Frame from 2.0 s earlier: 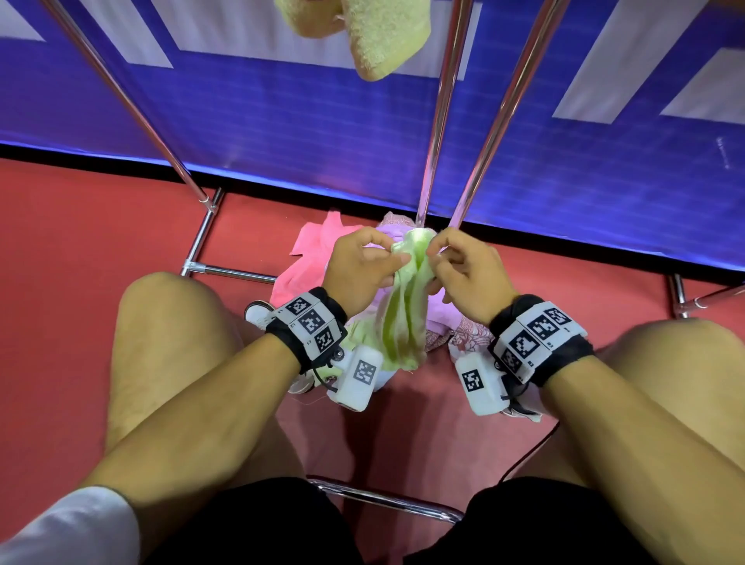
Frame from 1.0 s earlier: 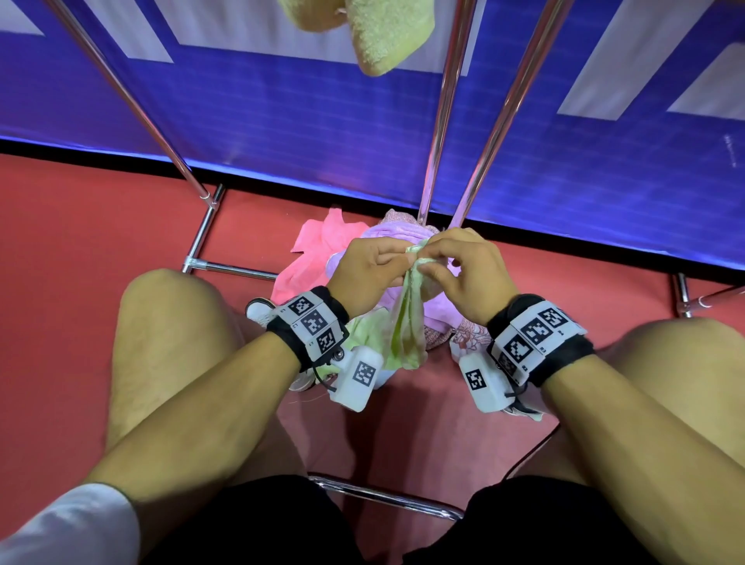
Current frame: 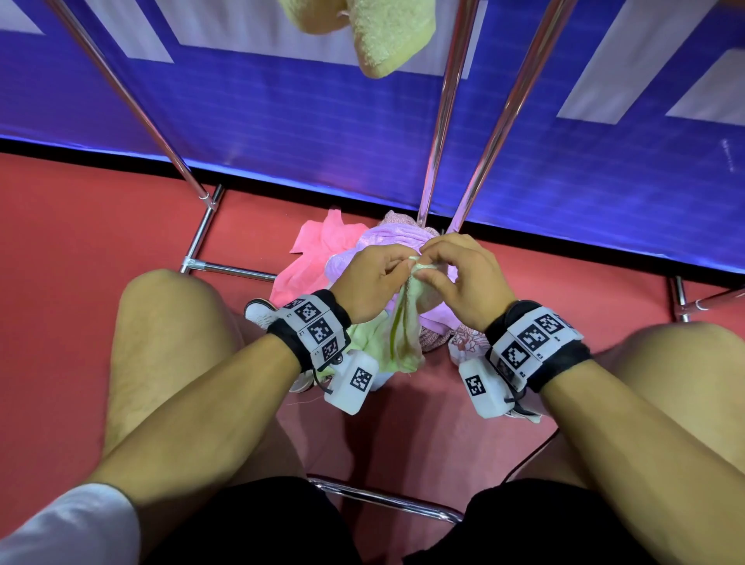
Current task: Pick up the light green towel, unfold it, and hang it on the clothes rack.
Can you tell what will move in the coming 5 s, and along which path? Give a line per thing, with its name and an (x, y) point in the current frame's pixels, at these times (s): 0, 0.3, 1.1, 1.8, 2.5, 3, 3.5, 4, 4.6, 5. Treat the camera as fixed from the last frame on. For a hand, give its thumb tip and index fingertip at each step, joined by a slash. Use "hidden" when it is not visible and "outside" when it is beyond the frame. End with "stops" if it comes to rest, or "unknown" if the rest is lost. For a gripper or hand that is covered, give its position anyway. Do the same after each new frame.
light green towel: (404, 322) (406, 321) (405, 312) (392, 293) (423, 176) outside hidden hidden hidden hidden
left hand: (416, 255)/(415, 274) (420, 258)/(418, 272) (417, 269)/(425, 257) (395, 231)/(402, 218) outside unknown
right hand: (419, 272)/(422, 269) (420, 271)/(428, 266) (441, 270)/(429, 232) (415, 243)/(425, 244) outside unknown

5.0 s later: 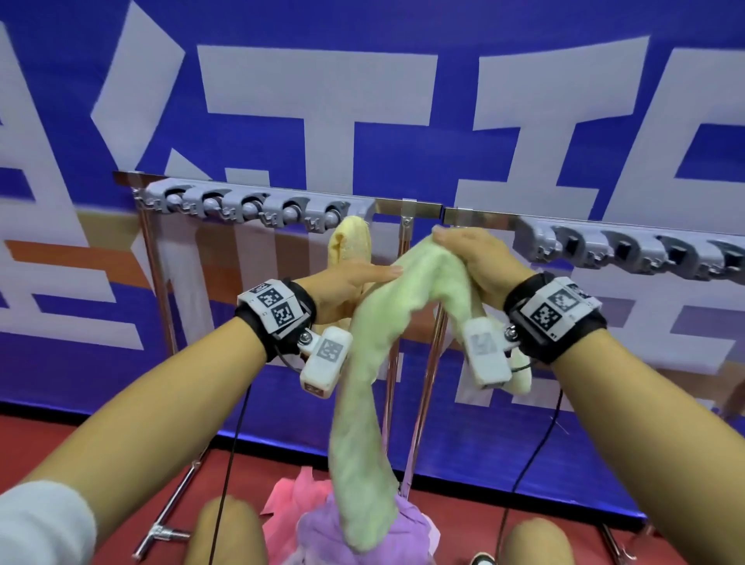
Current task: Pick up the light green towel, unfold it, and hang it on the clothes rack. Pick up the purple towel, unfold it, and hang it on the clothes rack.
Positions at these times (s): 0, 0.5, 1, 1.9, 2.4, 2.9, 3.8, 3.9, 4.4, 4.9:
light green towel: (390, 315) (395, 322) (444, 316) (533, 306) (523, 323) (538, 320) (540, 340) (535, 335) (525, 343) (469, 411)
left hand: (400, 273)/(408, 290) (415, 254)/(426, 273) (453, 253)/(456, 264) (535, 233)/(535, 230) (533, 254)/(519, 258) (573, 332)/(544, 294) (527, 297)/(546, 249) (529, 306)/(551, 269) (499, 397)/(496, 370) (397, 455)/(393, 434)
right hand: (430, 232)/(421, 256) (413, 265)/(396, 279) (488, 272)/(487, 260) (576, 251)/(568, 239) (553, 274)/(551, 267) (564, 305)/(552, 287) (563, 308)/(561, 310) (555, 315)/(563, 319) (515, 391)/(522, 403) (411, 441)/(412, 428)

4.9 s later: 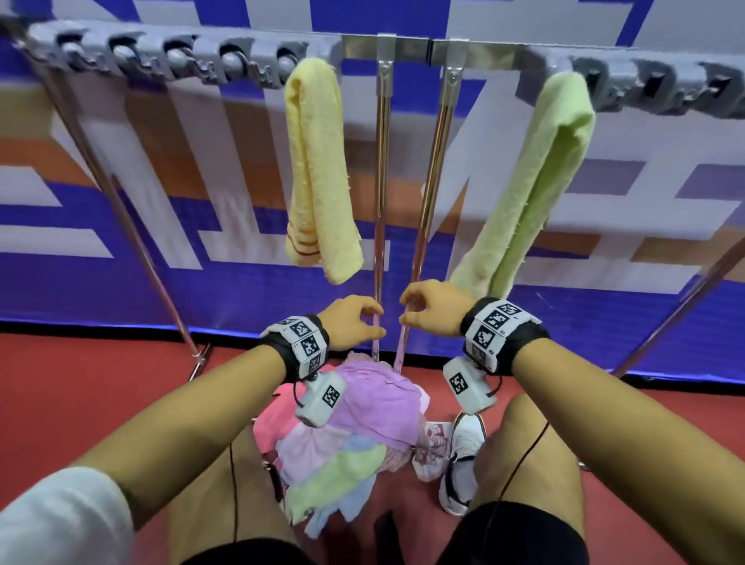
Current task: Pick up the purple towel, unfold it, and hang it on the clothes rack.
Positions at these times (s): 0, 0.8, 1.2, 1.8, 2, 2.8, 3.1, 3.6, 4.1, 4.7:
purple towel: (375, 400) (375, 400) (375, 400) (375, 400) (375, 400) (360, 414) (362, 438) (339, 394) (370, 445) (359, 429)
left hand: (385, 334)/(382, 315) (324, 364)/(314, 343) (310, 365)/(302, 349) (316, 358)/(306, 348) (323, 368)/(317, 354) (355, 385)/(360, 367) (360, 393)/(361, 398) (309, 361)/(305, 356) (364, 415)/(368, 413) (355, 414)/(354, 415)
right hand: (399, 320)/(400, 307) (372, 369)/(374, 357) (354, 383)/(357, 380) (345, 403)/(348, 406) (342, 428)/(344, 418) (350, 370)/(362, 355) (358, 382)/(373, 371) (375, 400)/(377, 401) (356, 396)/(364, 396) (378, 421)/(372, 418)

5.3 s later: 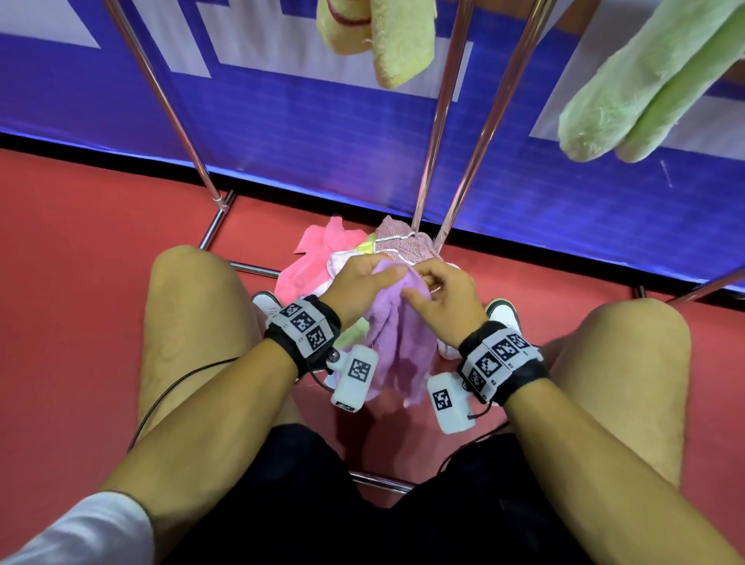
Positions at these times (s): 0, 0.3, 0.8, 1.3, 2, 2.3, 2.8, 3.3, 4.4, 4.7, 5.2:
purple towel: (398, 330) (377, 295) (362, 294) (378, 307) (389, 323) (386, 324) (388, 325) (386, 328) (388, 293) (392, 298) (393, 313)
left hand: (406, 268)/(401, 281) (377, 238)/(383, 241) (280, 210)/(285, 210) (349, 253)/(354, 249) (395, 278)/(406, 269) (396, 278)/(398, 274) (401, 274)/(407, 274) (409, 290)/(411, 278) (343, 229)/(348, 225) (352, 237)/(346, 238) (392, 267)/(383, 267)
right hand: (406, 289)/(409, 284) (391, 315)/(398, 315) (435, 283)/(463, 292) (435, 271)/(437, 254) (401, 287)/(402, 284) (404, 281)/(404, 286) (407, 278)/(408, 284) (409, 280)/(413, 286) (445, 248)/(461, 238) (454, 247)/(463, 253) (438, 278)/(426, 273)

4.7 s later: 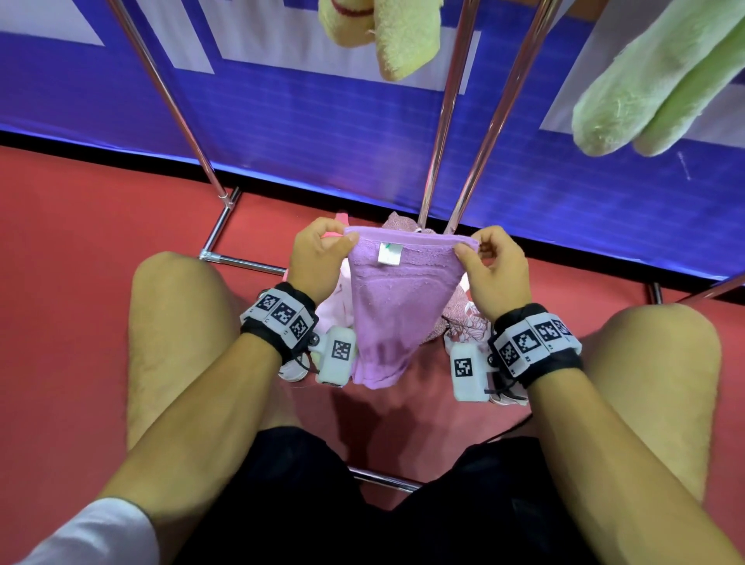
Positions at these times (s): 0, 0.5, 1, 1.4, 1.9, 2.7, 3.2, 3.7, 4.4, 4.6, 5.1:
purple towel: (397, 297) (397, 313) (393, 322) (391, 323) (392, 329) (391, 314) (397, 307) (417, 214) outside outside outside
left hand: (356, 235)/(350, 237) (396, 266)/(387, 266) (405, 276)/(409, 275) (402, 270)/(411, 271) (410, 271)/(414, 291) (395, 264)/(399, 258) (399, 250)/(403, 237) (425, 59)/(434, 26) unknown
right hand: (460, 245)/(470, 252) (443, 277)/(432, 271) (415, 279)/(406, 277) (410, 278)/(405, 276) (411, 281)/(416, 283) (426, 278)/(433, 278) (416, 252)/(428, 257) (450, 63)/(470, 59) unknown

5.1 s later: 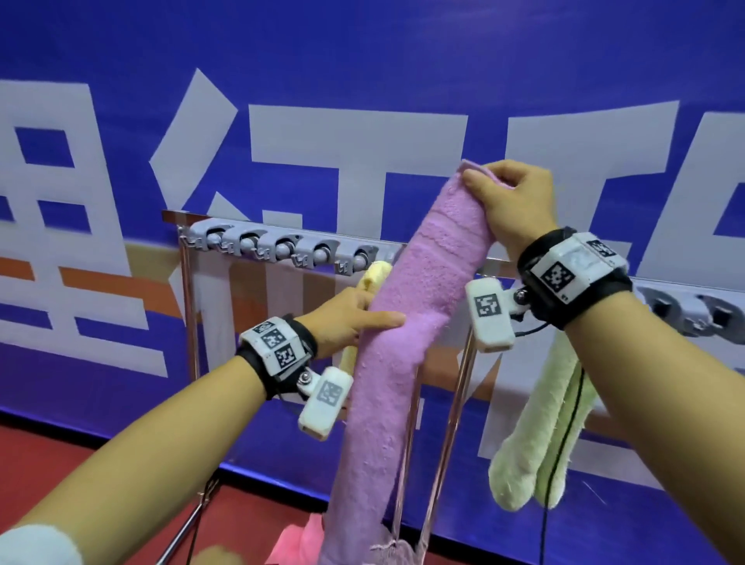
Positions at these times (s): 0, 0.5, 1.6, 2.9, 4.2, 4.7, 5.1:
purple towel: (392, 350) (358, 333) (344, 351) (308, 291) (330, 323) (336, 330) (333, 330)
left hand: (405, 322)/(398, 327) (388, 270)/(377, 283) (353, 288)/(361, 299) (286, 269)/(299, 247) (345, 290)/(341, 259) (336, 269)/(347, 263) (322, 292)/(332, 251)
right hand: (463, 170)/(464, 178) (426, 294)/(429, 280) (359, 311)/(349, 310) (322, 240)/(322, 242) (351, 266)/(358, 277) (357, 261)/(352, 261) (365, 282)/(366, 254)

